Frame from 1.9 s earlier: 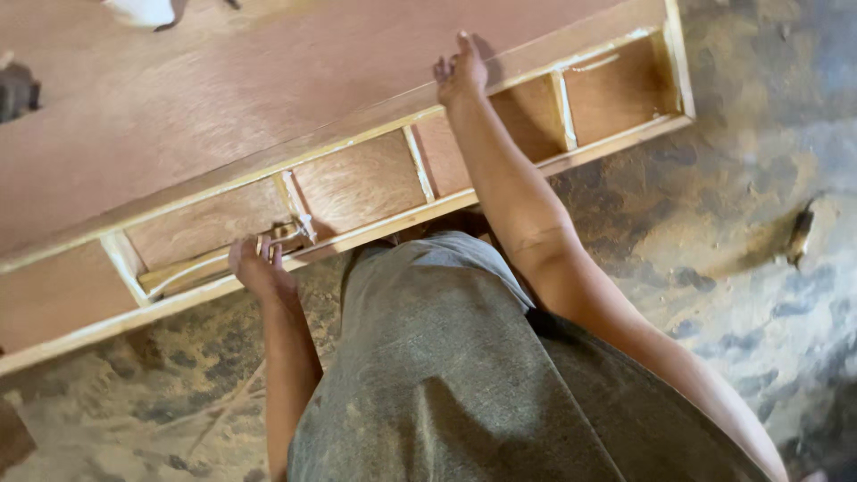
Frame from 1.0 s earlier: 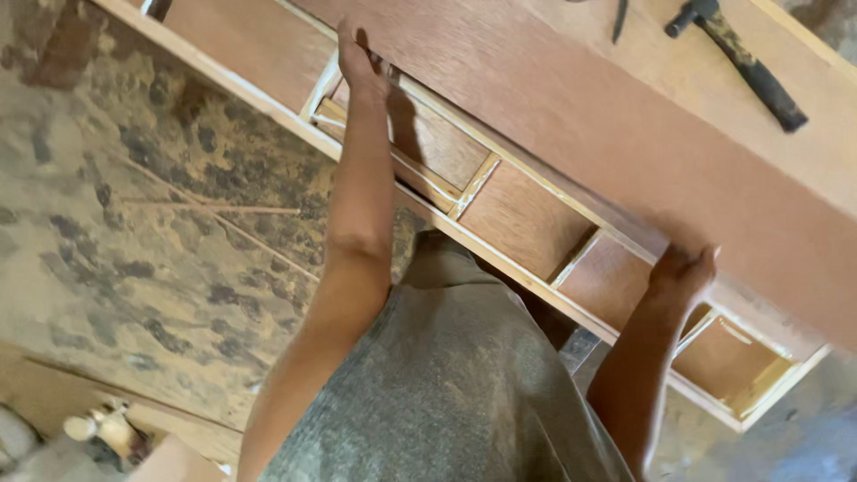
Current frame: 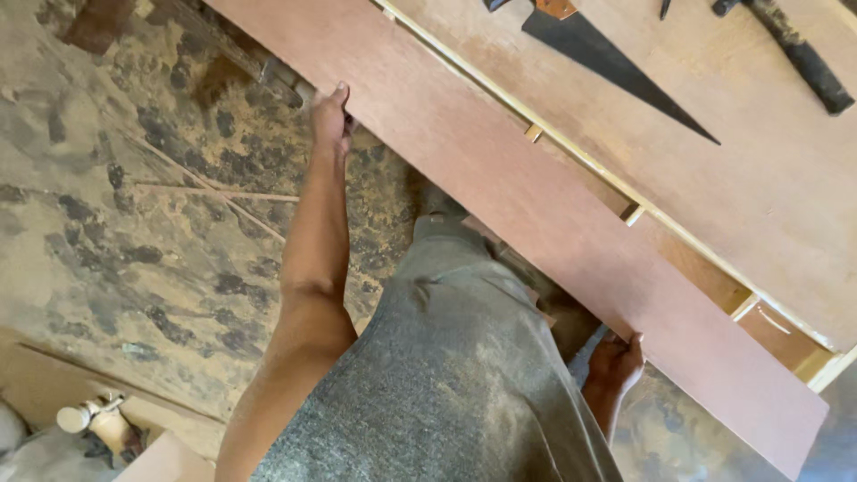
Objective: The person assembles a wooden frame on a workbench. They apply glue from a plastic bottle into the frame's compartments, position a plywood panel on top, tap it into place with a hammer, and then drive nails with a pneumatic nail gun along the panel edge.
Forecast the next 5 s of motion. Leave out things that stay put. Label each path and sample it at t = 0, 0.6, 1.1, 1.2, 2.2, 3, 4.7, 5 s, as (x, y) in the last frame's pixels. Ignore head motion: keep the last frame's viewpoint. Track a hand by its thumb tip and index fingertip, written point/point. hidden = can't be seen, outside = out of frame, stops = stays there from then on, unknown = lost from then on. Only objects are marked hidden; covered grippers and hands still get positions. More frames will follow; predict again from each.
long reddish plywood panel: (415, 107) (408, 92) (426, 100) (438, 108) (470, 143) (438, 120) (499, 166) (499, 166)
claw hammer: (787, 37) (787, 37) hidden hidden hidden hidden (803, 125) (748, 398)
left hand: (344, 79)/(345, 75) (332, 64)/(320, 69) (328, 66)/(339, 68) (327, 56)/(337, 58) (325, 72)/(339, 79) (334, 103)/(330, 119) (554, 262)/(549, 260) (667, 318)/(678, 314)
right hand: (647, 330)/(639, 314) (641, 308)/(633, 288) (640, 297)/(636, 295) (634, 295)/(633, 289) (619, 303)/(617, 301) (621, 304)/(611, 321) (782, 147)/(792, 152) (697, 381)/(707, 379)

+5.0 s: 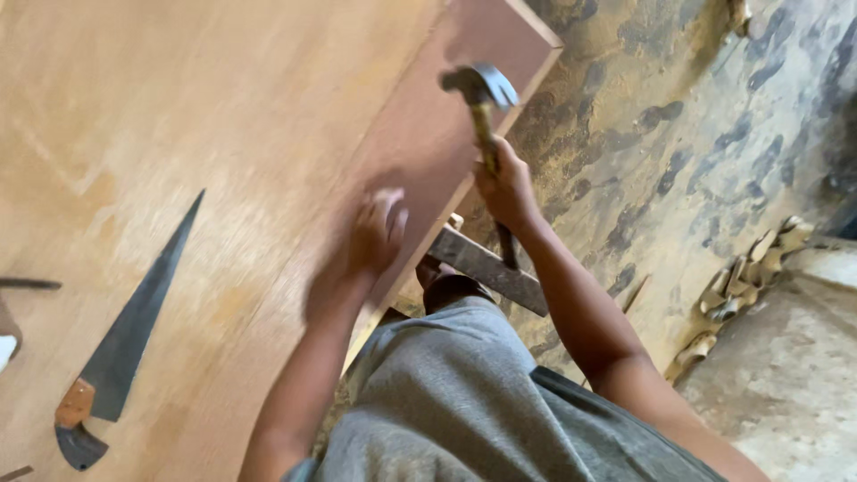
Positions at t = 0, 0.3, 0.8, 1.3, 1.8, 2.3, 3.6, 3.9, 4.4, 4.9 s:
long reddish plywood panel: (261, 388) (261, 388) (261, 388) (261, 388) (261, 388) (261, 388) (261, 388) (261, 388) (261, 388) (298, 342)
claw hammer: (486, 147) (611, 121) (623, 57) (617, 59) (620, 59) (565, 123) (490, 235) (399, 284) (196, 400) (196, 400)
left hand: (404, 202)/(399, 185) (498, 78)/(493, 31) (487, 68)/(482, 21) (489, 67)/(484, 20) (489, 69)/(484, 22) (482, 69)/(475, 25) (383, 284)/(339, 251) (375, 276)/(340, 254) (330, 389)/(313, 400) (298, 400)/(303, 385)
right hand: (478, 160)/(477, 142) (571, 137)/(565, 130) (575, 88)/(561, 73) (575, 93)/(563, 72) (579, 94)/(567, 73) (536, 151)/(542, 116) (512, 177)/(513, 174) (464, 163)/(461, 173) (375, 124)/(370, 119) (443, 150)/(448, 140)

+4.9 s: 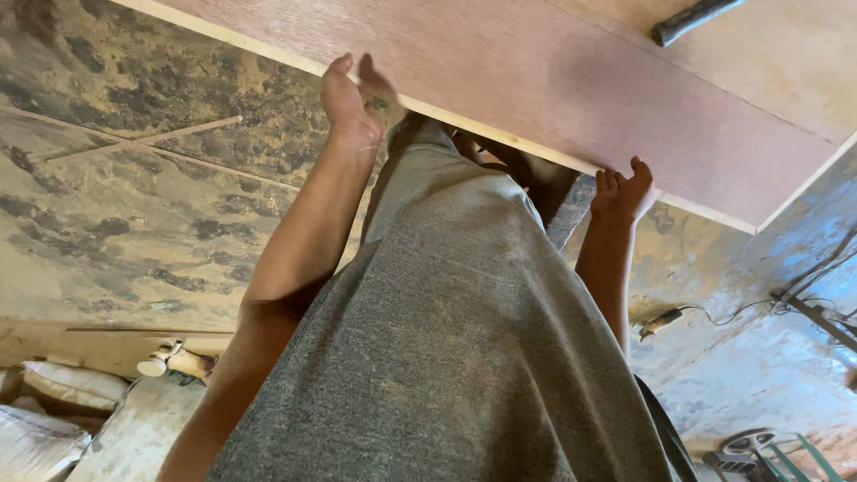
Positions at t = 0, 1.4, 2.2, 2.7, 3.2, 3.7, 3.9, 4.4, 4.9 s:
long reddish plywood panel: (388, 37) outside outside outside outside outside outside outside outside
left hand: (348, 60)/(347, 59) outside outside/(358, 15) (316, 27)/(325, 34) (311, 27)/(320, 45) (307, 38)/(318, 54) (304, 48)/(302, 58) (500, 130)/(516, 96) (509, 139)/(534, 105)
right hand: (638, 163)/(632, 163) (735, 121)/(721, 119) (676, 145)/(667, 140) (652, 159)/(644, 162) (634, 155)/(630, 158) (621, 156)/(623, 172) (610, 171)/(606, 181) (578, 171)/(574, 182) (626, 98)/(637, 100)

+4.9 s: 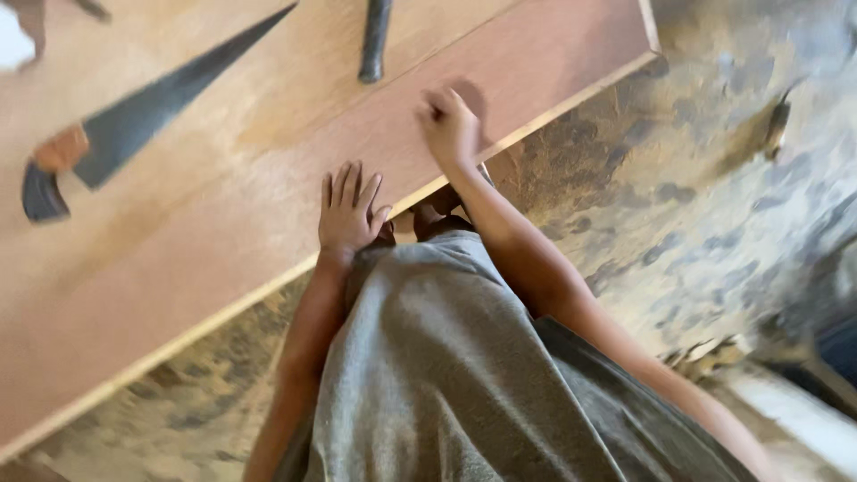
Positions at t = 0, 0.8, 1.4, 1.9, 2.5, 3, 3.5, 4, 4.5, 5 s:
claw hammer: (378, 20) (538, 93) (578, 112) (613, 160) (575, 144) (599, 133) (594, 134) (594, 43) (597, 51) (570, 110)
left hand: (389, 208)/(377, 175) (499, 104)/(502, 61) (561, 77)/(582, 21) (560, 70)/(567, 23) (560, 68)/(569, 18) (564, 70)/(567, 23) (568, 70)/(575, 21) (541, 63)/(534, 6) (549, 65)/(542, 6) (383, 136)/(348, 109)
right hand: (422, 104)/(432, 94) (542, 144)/(542, 148) (580, 131)/(567, 137) (599, 168)/(584, 170) (566, 156)/(551, 160) (585, 155)/(584, 159) (584, 155)/(588, 157) (603, 57)/(592, 58) (598, 74)/(585, 81) (563, 132)/(552, 146)

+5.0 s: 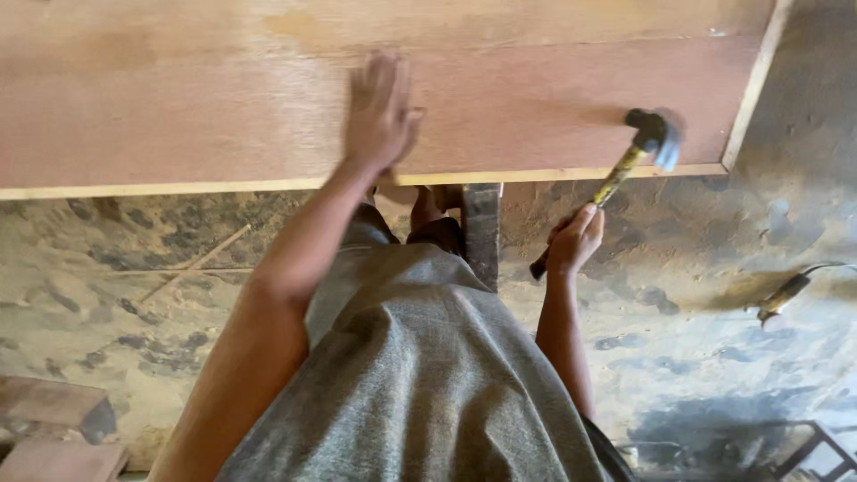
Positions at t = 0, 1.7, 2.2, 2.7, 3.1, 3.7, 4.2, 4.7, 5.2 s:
claw hammer: (609, 185) (484, 226) (531, 235) (518, 222) (584, 175) (653, 144) (673, 144) (643, 204) (663, 128)
left hand: (420, 107)/(400, 61) (423, 133)/(411, 87) (481, 148)/(471, 110) unknown
right hand: (590, 202)/(573, 209) (487, 245)/(486, 256) (520, 256)/(508, 268) (510, 244)/(502, 257) (575, 196)/(548, 209) (646, 157)/(610, 172) (672, 152)/(631, 170) (636, 214)/(598, 220) (659, 137)/(621, 157)

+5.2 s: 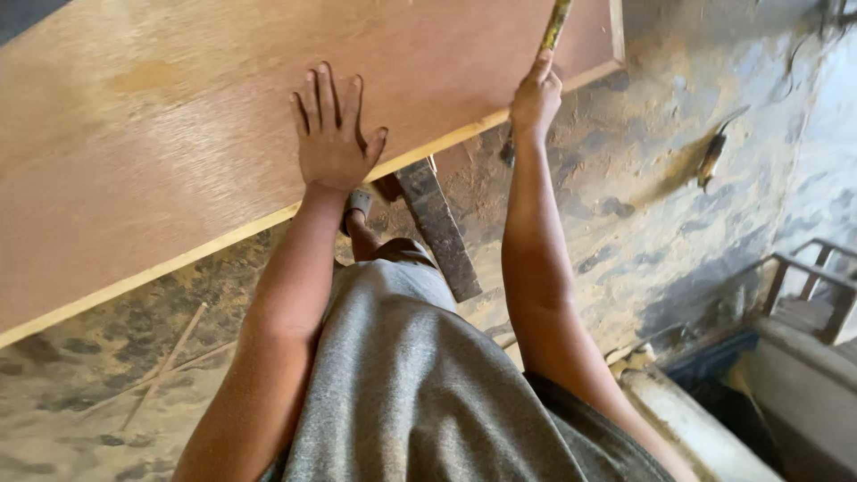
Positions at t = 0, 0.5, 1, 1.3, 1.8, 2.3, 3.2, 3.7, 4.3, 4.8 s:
claw hammer: (549, 43) (585, 28) (526, 63) (373, 110) (229, 162) (291, 148) (134, 146) outside outside outside
left hand: (382, 128)/(355, 77) (386, 127)/(357, 73) (387, 120)/(354, 60) (130, 170)/(52, 160) (66, 206)/outside (78, 204)/(5, 177) outside outside outside outside
right hand: (549, 53)/(524, 85) (587, 31)/(560, 67) (521, 77)/(502, 116) (375, 127)/(380, 154) (236, 182)/(261, 205) (297, 179)/(313, 190) (148, 173)/(180, 190) outside outside outside

